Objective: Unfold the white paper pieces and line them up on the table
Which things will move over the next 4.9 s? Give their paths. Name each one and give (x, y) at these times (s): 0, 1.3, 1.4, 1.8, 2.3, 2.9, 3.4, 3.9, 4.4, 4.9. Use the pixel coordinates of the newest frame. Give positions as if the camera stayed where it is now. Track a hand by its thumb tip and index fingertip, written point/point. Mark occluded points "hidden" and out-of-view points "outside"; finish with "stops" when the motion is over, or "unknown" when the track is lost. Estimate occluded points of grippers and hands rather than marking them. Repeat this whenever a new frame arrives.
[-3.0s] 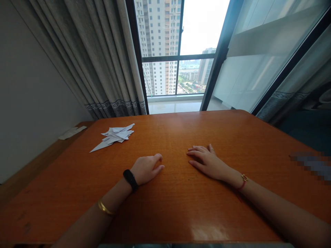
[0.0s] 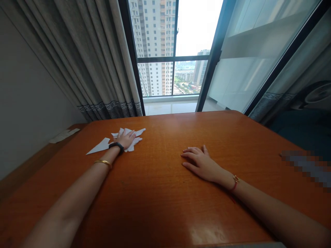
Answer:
pile of white paper pieces: (126, 140) (166, 155) (166, 156) (164, 155) (167, 158) stops
stack of folded white paper triangles: hidden hidden hidden (158, 162) (155, 143) (152, 148) (159, 154) (124, 141) (154, 153) (165, 168)
left hand: (138, 133)/(136, 131) (154, 151)/(154, 146) (156, 154)/(156, 148) (165, 165)/(163, 157) (155, 150)/(154, 153) (163, 161)/(160, 149) (165, 160)/(167, 159) (132, 144)/(130, 143) (155, 153)/(157, 160) (164, 161)/(167, 180)
right hand: (184, 164)/(181, 158) (180, 154)/(176, 148) (180, 151)/(176, 145) (177, 154)/(178, 155) (172, 127)/(167, 127) (170, 137)/(171, 139) (161, 153)/(163, 152) (145, 159)/(151, 149) (170, 139)/(168, 143) (163, 157)/(158, 157)

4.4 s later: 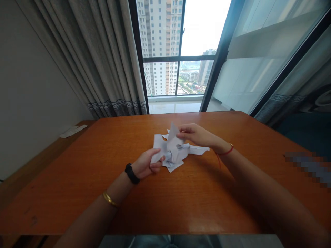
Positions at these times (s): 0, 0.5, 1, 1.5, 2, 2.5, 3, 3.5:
stack of folded white paper triangles: (160, 148) (173, 161) (155, 141) (170, 149) (169, 153) (169, 153) (170, 152) (177, 147)
left hand: (162, 149)/(163, 155) (171, 156)/(173, 173) (160, 144)/(159, 150) (164, 148)/(169, 153) (157, 145)/(172, 169) (161, 146)/(171, 168) (173, 160)/(177, 169) (177, 168)/(175, 177)
right hand: (177, 135)/(175, 139) (170, 152)/(165, 152) (180, 141)/(182, 138) (169, 150)/(171, 146) (169, 153)/(172, 148) (168, 153)/(174, 150) (168, 155)/(171, 142) (165, 154)/(160, 159)

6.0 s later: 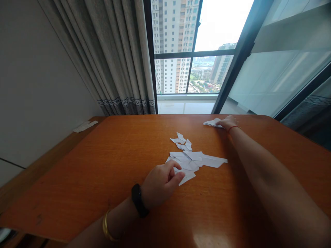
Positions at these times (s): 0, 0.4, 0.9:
folded white paper piece: (194, 156) (194, 156) (186, 160)
left hand: (183, 173)/(181, 172) (180, 171)/(177, 169) (185, 173)/(181, 165)

